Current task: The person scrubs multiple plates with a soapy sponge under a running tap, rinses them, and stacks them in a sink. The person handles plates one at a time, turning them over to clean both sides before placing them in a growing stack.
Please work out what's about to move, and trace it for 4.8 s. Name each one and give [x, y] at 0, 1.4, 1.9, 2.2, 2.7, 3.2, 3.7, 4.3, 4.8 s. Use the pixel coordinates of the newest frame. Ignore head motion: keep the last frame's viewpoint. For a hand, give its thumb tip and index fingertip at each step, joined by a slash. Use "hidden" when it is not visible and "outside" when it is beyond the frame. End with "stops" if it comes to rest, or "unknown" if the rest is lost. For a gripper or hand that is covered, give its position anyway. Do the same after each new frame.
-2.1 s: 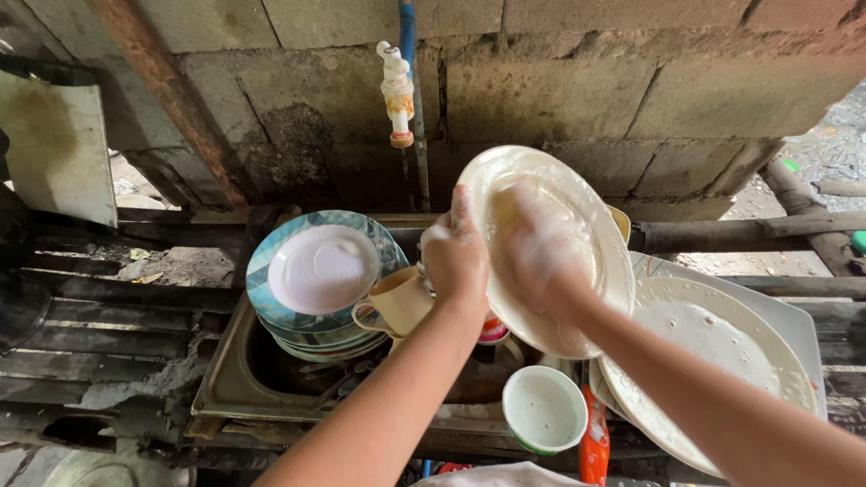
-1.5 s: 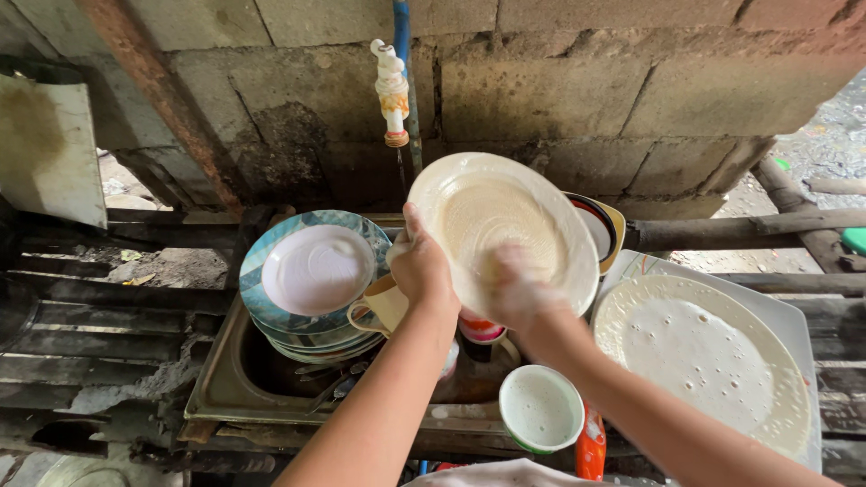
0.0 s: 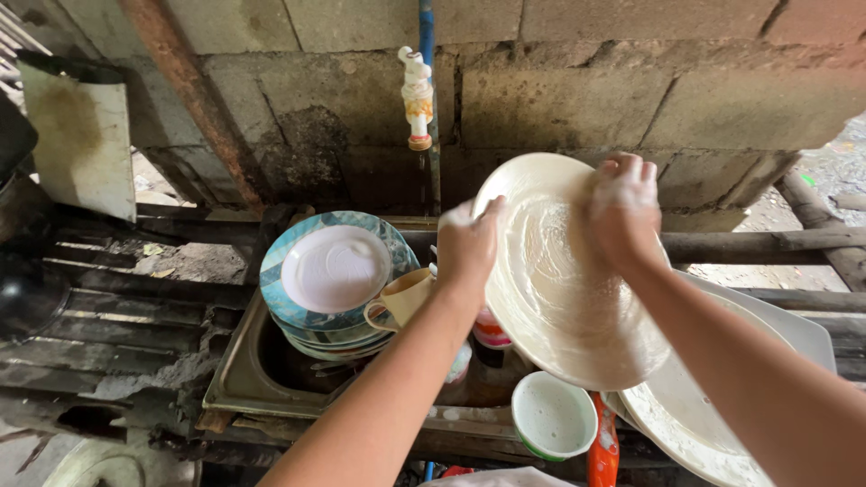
cream plate: [574, 271] [588, 295] [553, 226] [589, 227] [591, 265] [566, 272] [526, 266] [542, 270] [571, 292]
yellow and green sponge: hidden hidden [636, 254] [743, 209] [549, 162] [508, 194] [579, 226] [540, 211] [573, 178]
left hand: [495, 206]/[495, 212] [494, 211]/[509, 239] [469, 185]/[497, 202] [472, 189]/[482, 224] [506, 188]/[522, 209] [473, 204]/[496, 228] [432, 218]/[446, 224] [453, 201]/[477, 209] [486, 202]/[501, 235]
right hand: [606, 166]/[610, 161] [548, 222]/[565, 168] [595, 244]/[630, 245] [735, 179]/[711, 215] [560, 191]/[558, 160] [503, 233]/[503, 194] [587, 226]/[589, 200] [551, 238]/[552, 209] [574, 181]/[578, 170]

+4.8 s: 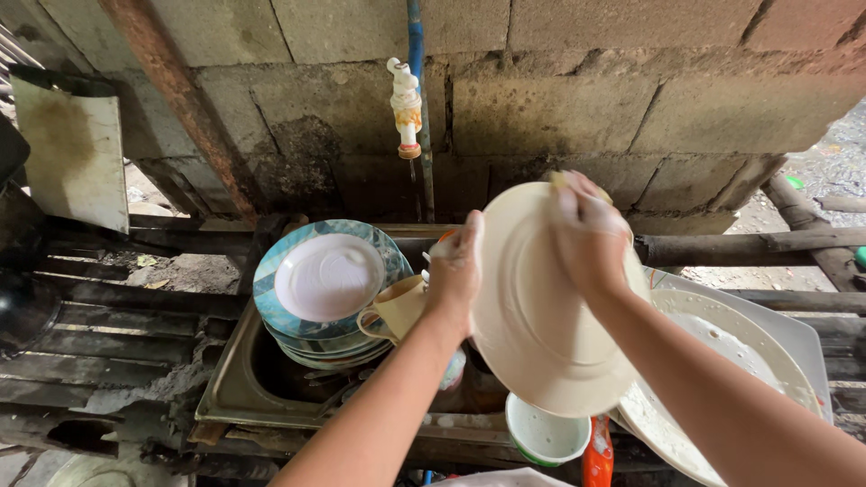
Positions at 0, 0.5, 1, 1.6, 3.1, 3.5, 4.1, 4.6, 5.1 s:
cream plate: [558, 298] [495, 246] [581, 233] [520, 284] [551, 324] [536, 330] [517, 303] [464, 271] [437, 269]
yellow and green sponge: [559, 185] [572, 270] [720, 193] [557, 303] [471, 210] [454, 222] [426, 242] [400, 261] [389, 274]
left hand: [474, 210]/[489, 242] [390, 211]/[406, 213] [448, 253]/[470, 246] [410, 250]/[419, 250] [482, 263]/[485, 248] [464, 269]/[466, 254] [447, 254]/[448, 222] [350, 249]/[384, 257] [324, 255]/[353, 255]
right hand: [559, 189]/[564, 177] [578, 293]/[587, 255] [737, 186]/[712, 187] [586, 304]/[576, 281] [478, 202]/[487, 200] [480, 205]/[472, 192] [477, 195]/[476, 176] [412, 297]/[399, 281] [417, 309]/[416, 290]

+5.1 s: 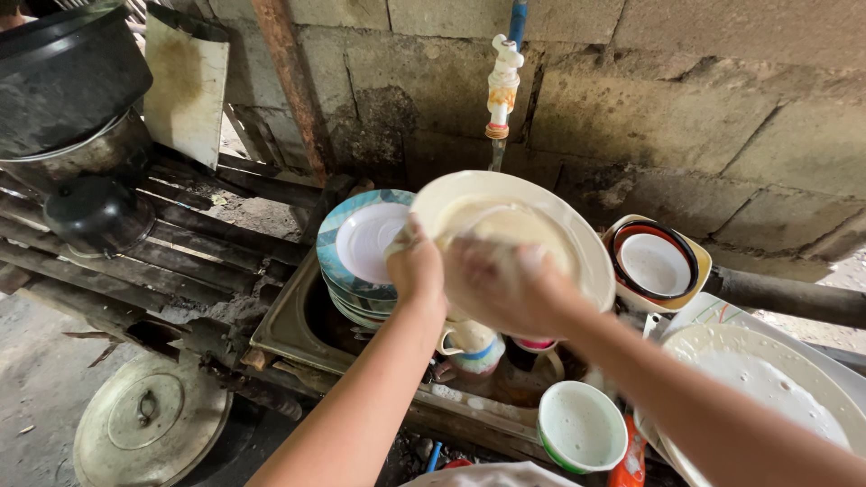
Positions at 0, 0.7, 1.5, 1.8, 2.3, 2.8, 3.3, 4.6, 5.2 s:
cream plate: [511, 252] [480, 241] [368, 228] [379, 242] [394, 249] stops
cream plate: [758, 409] [758, 409] [758, 409] [758, 409] [758, 409] [758, 409] [758, 409] [859, 433] [849, 428]
yellow and green sponge: [463, 248] [440, 275] [561, 293] [576, 333] [569, 408] [577, 419] [597, 427] [803, 429] [806, 416]
green and white soap tub: [582, 426] [582, 426] [582, 426] [582, 426] [582, 426] [595, 416] [609, 412] [608, 425] [608, 425]
left hand: [408, 215]/[433, 221] [367, 217]/[402, 222] [334, 239]/[320, 238] [348, 260]/[325, 272] [374, 238]/[343, 220] [573, 386]/[567, 377] [580, 391]/[592, 388] [715, 390]/[677, 341] [707, 375]/[682, 343]
right hand: [485, 287]/[486, 268] [442, 302]/[446, 285] [580, 299]/[570, 282] [592, 337]/[580, 326] [584, 440]/[569, 420] [570, 432]/[560, 412] [589, 461]/[595, 443] outside/[832, 408] outside/[845, 401]

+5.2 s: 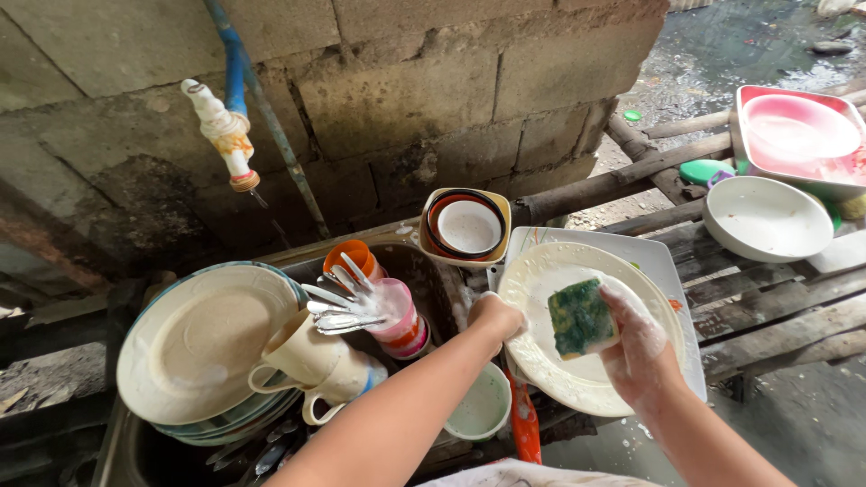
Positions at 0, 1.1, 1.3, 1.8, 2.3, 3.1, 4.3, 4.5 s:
cream plate: [590, 327] [481, 302] [440, 267] [469, 282] [506, 314] [515, 317] [462, 271] [428, 267]
yellow and green sponge: [582, 318] [491, 218] [471, 264] [494, 226] hidden hidden [404, 255] [476, 266]
left hand: [520, 317]/[498, 297] [392, 248]/[397, 242] [354, 238]/[359, 234] [374, 246]/[383, 242] [415, 232]/[434, 246] [456, 271]/[459, 253] [366, 217]/[389, 240] [338, 226]/[363, 236]
right hand: [611, 292]/[598, 292] [481, 215]/[502, 183] [472, 281]/[474, 261] [489, 236]/[494, 203] [445, 251]/[432, 216] [486, 183]/[493, 193] [422, 283]/[414, 249] [479, 273]/[480, 229]

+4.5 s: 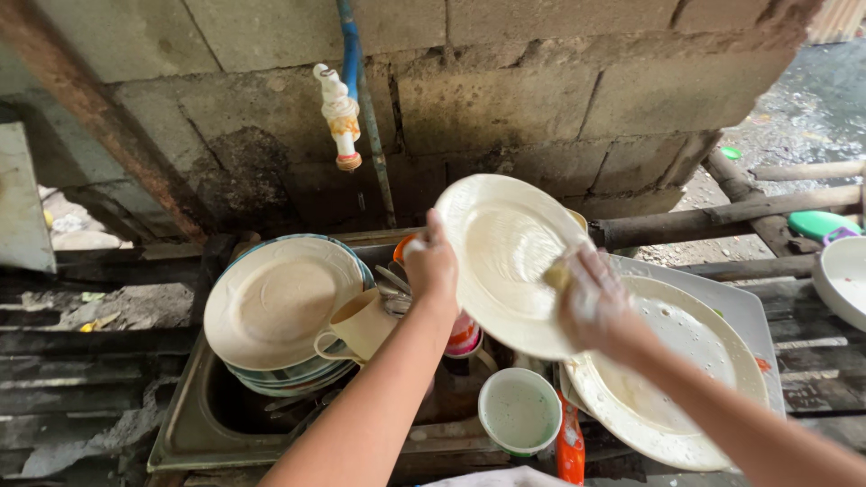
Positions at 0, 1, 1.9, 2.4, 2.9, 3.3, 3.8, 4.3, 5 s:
cream plate: [518, 265] [578, 238] [527, 252] [530, 270] [538, 267] [516, 252] [537, 234] [538, 278] [503, 286]
yellow and green sponge: [559, 275] [721, 225] [564, 249] [568, 235] [604, 217] [610, 222] [617, 229] [624, 235] [539, 259]
left hand: [433, 212]/[450, 226] [468, 200]/[473, 226] [433, 198]/[450, 204] [454, 200]/[462, 201] [456, 202]/[477, 212] [415, 198]/[444, 208] [411, 217]/[444, 243] [432, 281]/[445, 271] [405, 247]/[421, 250]
right hand: [561, 281]/[569, 239] [709, 189]/[701, 204] [581, 267]/[563, 234] [562, 253]/[559, 219] [595, 208]/[600, 195] [481, 296]/[476, 298] [670, 164]/[643, 196] [653, 205]/[644, 209] [546, 273]/[558, 272]

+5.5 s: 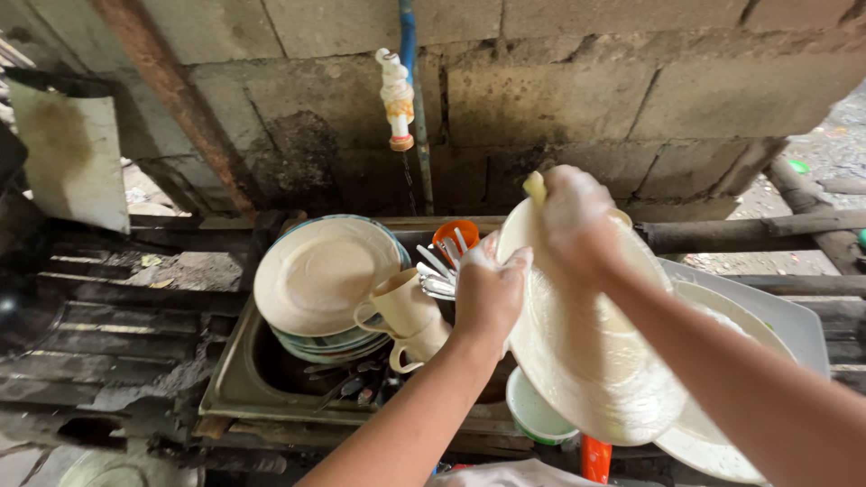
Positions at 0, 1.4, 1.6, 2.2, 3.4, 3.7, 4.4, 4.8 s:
cream plate: [590, 318] [587, 325] [588, 295] [588, 300] [552, 278] [554, 276] [577, 288] [546, 282]
yellow and green sponge: [537, 187] [514, 201] hidden hidden [605, 216] [613, 215] [587, 183] [476, 258]
left hand: [528, 244]/[517, 226] [518, 247]/[529, 232] [512, 251]/[517, 231] [514, 249]/[509, 235] [478, 234]/[467, 207] [494, 257]/[489, 238] [488, 216]/[489, 216] [444, 226]/[466, 241]
right hand: [541, 180]/[543, 186] [518, 195]/[532, 185] [576, 159]/[585, 193] [588, 167]/[595, 199] [612, 205]/[625, 212] [623, 201]/[624, 223] [600, 169]/[604, 181] [490, 292]/[480, 277]

